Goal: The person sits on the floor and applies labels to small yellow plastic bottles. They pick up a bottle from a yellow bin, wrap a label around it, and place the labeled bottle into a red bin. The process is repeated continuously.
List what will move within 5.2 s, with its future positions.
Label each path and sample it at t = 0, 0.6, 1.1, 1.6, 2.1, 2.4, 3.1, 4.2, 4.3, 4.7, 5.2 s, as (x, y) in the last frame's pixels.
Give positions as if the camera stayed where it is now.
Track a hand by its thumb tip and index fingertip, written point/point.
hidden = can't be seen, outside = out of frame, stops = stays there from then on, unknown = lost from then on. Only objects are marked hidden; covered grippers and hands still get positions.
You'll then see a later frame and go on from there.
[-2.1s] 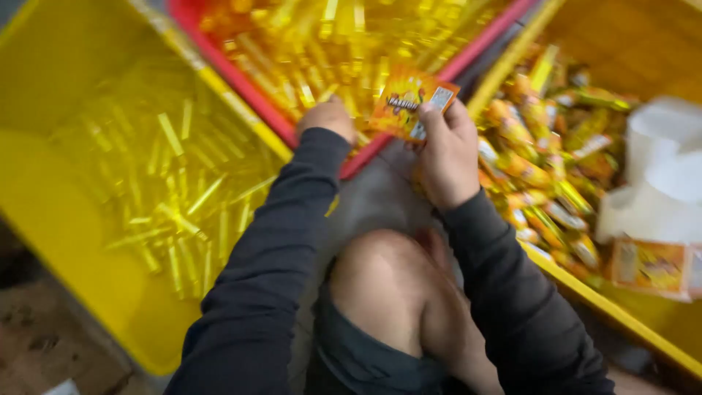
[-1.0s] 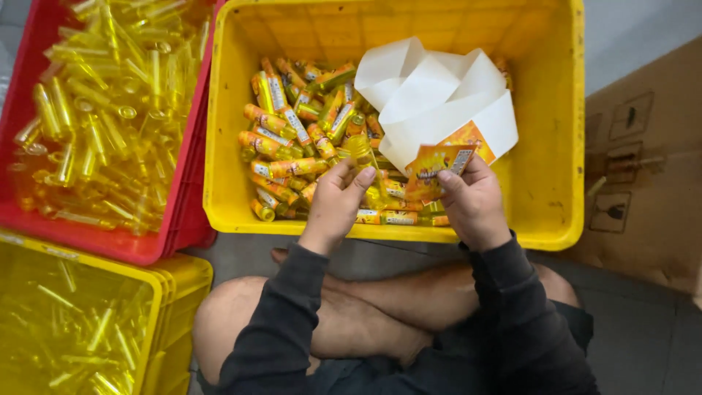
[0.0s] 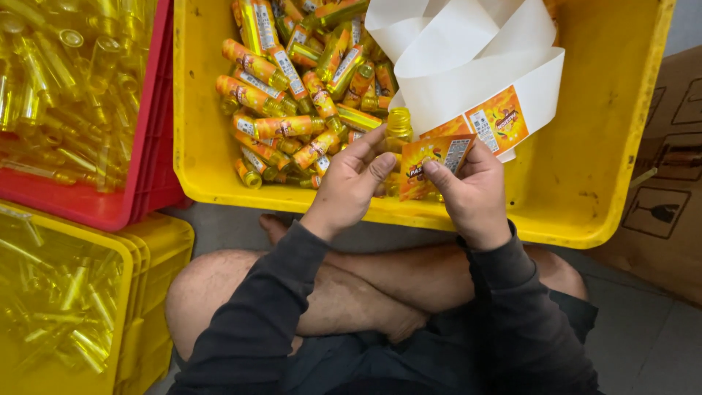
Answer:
small yellow plastic bottle: (397, 148) (398, 148) (401, 152) (403, 158) (404, 153) (403, 153) (396, 158) (399, 156) (399, 156) (393, 166) (375, 161)
orange printed label: (434, 167) (432, 165) (432, 165) (426, 168) (426, 164) (425, 164) (413, 159) (407, 159) (406, 159) (397, 170) (375, 165)
left hand: (388, 158)/(388, 126) (390, 158)/(392, 125) (390, 161)/(395, 127) (386, 161)/(400, 132) (414, 206)/(398, 125) (413, 203)/(400, 128) (402, 178)/(396, 136) (403, 179)/(394, 148) (403, 179)/(395, 149) (400, 182)/(399, 149) (392, 170)/(387, 168)
right hand: (429, 166)/(438, 146) (426, 165)/(435, 142) (424, 163)/(432, 142) (417, 168)/(425, 148) (419, 164)/(426, 146) (421, 163)/(426, 147) (429, 157)/(431, 129) (418, 160)/(440, 130) (418, 161)/(440, 129) (407, 169)/(417, 140) (411, 172)/(416, 146)

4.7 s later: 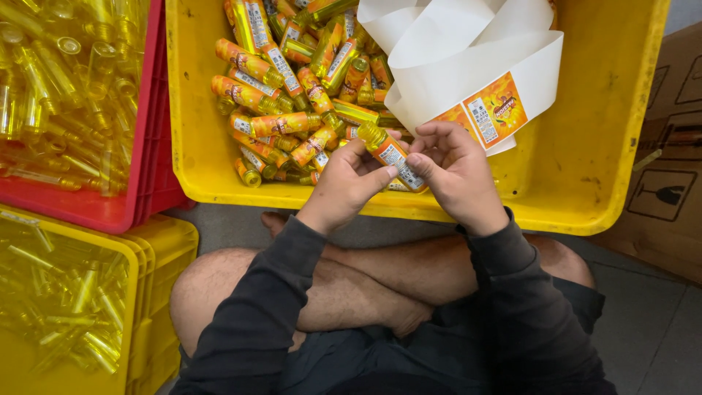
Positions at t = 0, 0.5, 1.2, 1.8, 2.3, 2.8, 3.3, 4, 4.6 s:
small yellow plastic bottle: (392, 157) (371, 153) (391, 170) (392, 175) (299, 105) (251, 142) stops
orange printed label: (396, 161) (372, 157) hidden hidden hidden (248, 141) stops
white label backing strip: (463, 52) (463, 52) (463, 52) (463, 52) (463, 52) (463, 52) (463, 52) (457, 66) (459, 62)
left hand: (399, 174)/(398, 140) (391, 162)/(386, 160) (392, 181)/(378, 174) (389, 177)/(379, 171) (303, 120)/(285, 91) (321, 122)/(292, 79) (388, 152)/(384, 125) (418, 163)/(396, 136) (407, 151)/(405, 135)
right hand: (407, 160)/(417, 130) (411, 163)/(416, 136) (454, 126)/(437, 138) (402, 166)/(401, 166) outside outside (516, 126)/(530, 113) (431, 153)/(417, 147) (426, 158)/(441, 130)

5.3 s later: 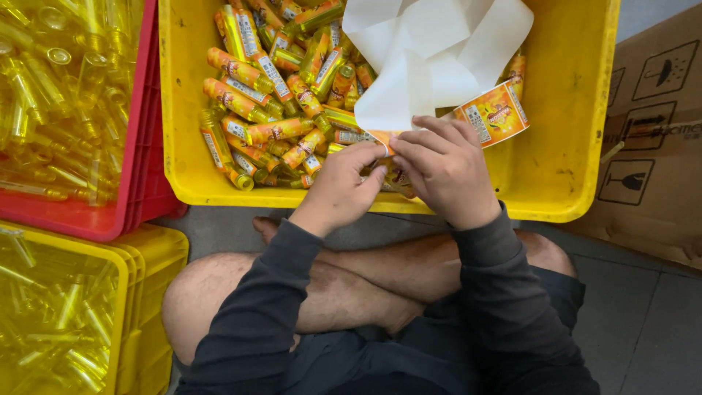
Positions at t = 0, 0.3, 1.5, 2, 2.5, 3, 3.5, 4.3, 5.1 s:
white label backing strip: (430, 68) (436, 75) (452, 57) stops
orange printed label: (384, 140) (469, 117) (51, 150) (107, 146) (441, 137) (456, 133) (455, 140) (459, 141) (449, 143)
small yellow plastic bottle: hidden hidden hidden hidden (301, 108) (398, 116) (369, 115) (388, 127) (388, 123)
left hand: (382, 169)/(397, 155) (371, 163)/(378, 145) (34, 195)/(26, 178) (100, 184)/(96, 177) (303, 174)/(301, 120) (400, 128)/(391, 105) (372, 121)/(373, 97) (392, 131)/(394, 110) (378, 130)/(383, 99)
right hand: (389, 154)/(389, 145) (512, 100)/(497, 107) (63, 153)/(69, 155) (123, 150)/(153, 165) (449, 139)/(452, 128) (462, 138)/(458, 129) (463, 138)/(460, 123) (469, 140)/(464, 125) (455, 139)/(450, 134)

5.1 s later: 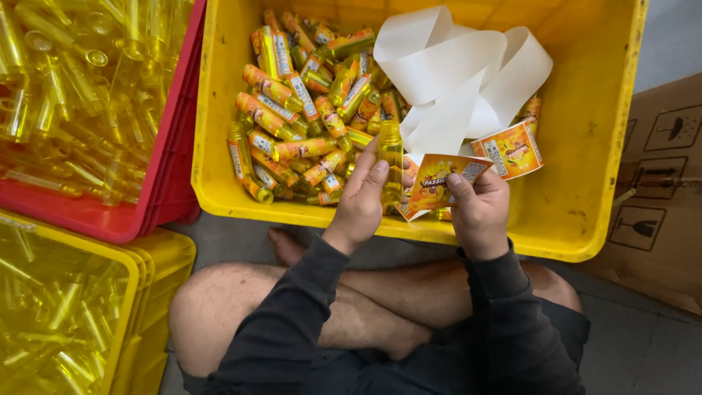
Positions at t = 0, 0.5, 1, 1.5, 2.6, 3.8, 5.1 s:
orange printed label: (448, 181) (446, 181) (448, 182) (435, 184) (430, 185) (429, 180) (426, 192)
small yellow plastic bottle: (391, 157) (390, 159) (395, 161) (398, 164) (401, 167) (408, 173) (420, 189)
left hand: (380, 163)/(387, 133) (383, 165)/(388, 135) (385, 165)/(392, 133) (390, 167)/(400, 134) (393, 170)/(402, 135) (431, 216)/(418, 147) (421, 217)/(420, 174)
right hand: (454, 178)/(450, 172) (452, 178)/(450, 174) (455, 177)/(450, 172) (439, 181)/(437, 173) (433, 184)/(430, 180) (446, 170)/(434, 173) (446, 176)/(439, 197)

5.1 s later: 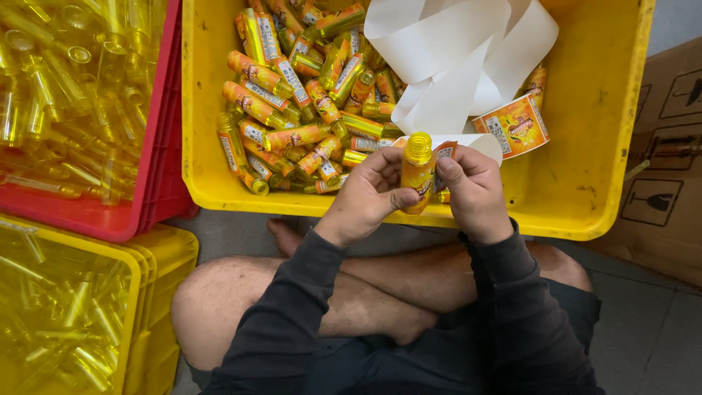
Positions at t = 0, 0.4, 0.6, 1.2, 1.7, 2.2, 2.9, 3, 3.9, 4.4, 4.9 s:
orange printed label: (423, 176) (422, 177) (424, 174) (417, 176) (404, 173) hidden hidden hidden hidden hidden hidden
small yellow plastic bottle: (417, 172) (417, 172) (418, 171) (410, 172) (398, 174) hidden hidden hidden hidden hidden hidden
orange printed label: hidden hidden hidden hidden hidden hidden hidden hidden (423, 135) (422, 179) (584, 189)
left hand: (418, 202)/(416, 156) (417, 192)/(417, 153) (414, 187)/(415, 149) (411, 181)/(409, 151) (401, 182)/(393, 172) (350, 139)/(324, 98) (407, 192)/(394, 133) (406, 192)/(407, 159) (407, 170)/(413, 164) (408, 183)/(422, 173) (390, 167)/(381, 116)
right hand: (444, 158)/(438, 180) (438, 160)/(433, 181) (435, 161)/(431, 170) (411, 182)/(423, 161) (424, 175)/(420, 158) (497, 139)/(497, 133) (430, 167)/(434, 162) (440, 162)/(444, 160) (429, 158)/(436, 136) (422, 169)/(416, 164) (576, 204)/(603, 188)

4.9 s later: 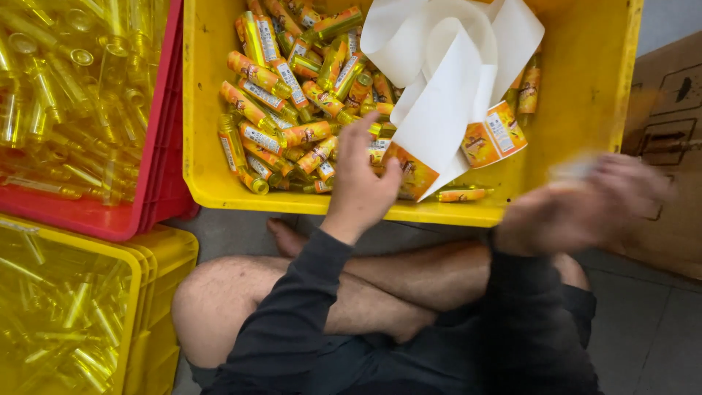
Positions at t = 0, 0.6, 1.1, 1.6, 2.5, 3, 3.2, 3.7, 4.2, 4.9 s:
orange printed label: (581, 171) (264, 131) (71, 76) (88, 85) (449, 182) (446, 183) (438, 183) stops
left hand: (390, 162)/(379, 112) (244, 175)/(202, 125) (44, 113)/(47, 88) (81, 77)/(78, 89) (394, 194)/(388, 167) (390, 178)/(388, 146) (387, 174)/(386, 144) (389, 176)/(392, 140) (396, 179)/(394, 141) (392, 179)/(397, 146)
right hand: (573, 186)/(599, 169) (290, 147)/(277, 136) (86, 70)/(83, 73) (109, 83)/(102, 85) (457, 183)/(457, 163) (445, 182)/(450, 162) (443, 183)/(445, 166) (445, 181)/(446, 171) stops

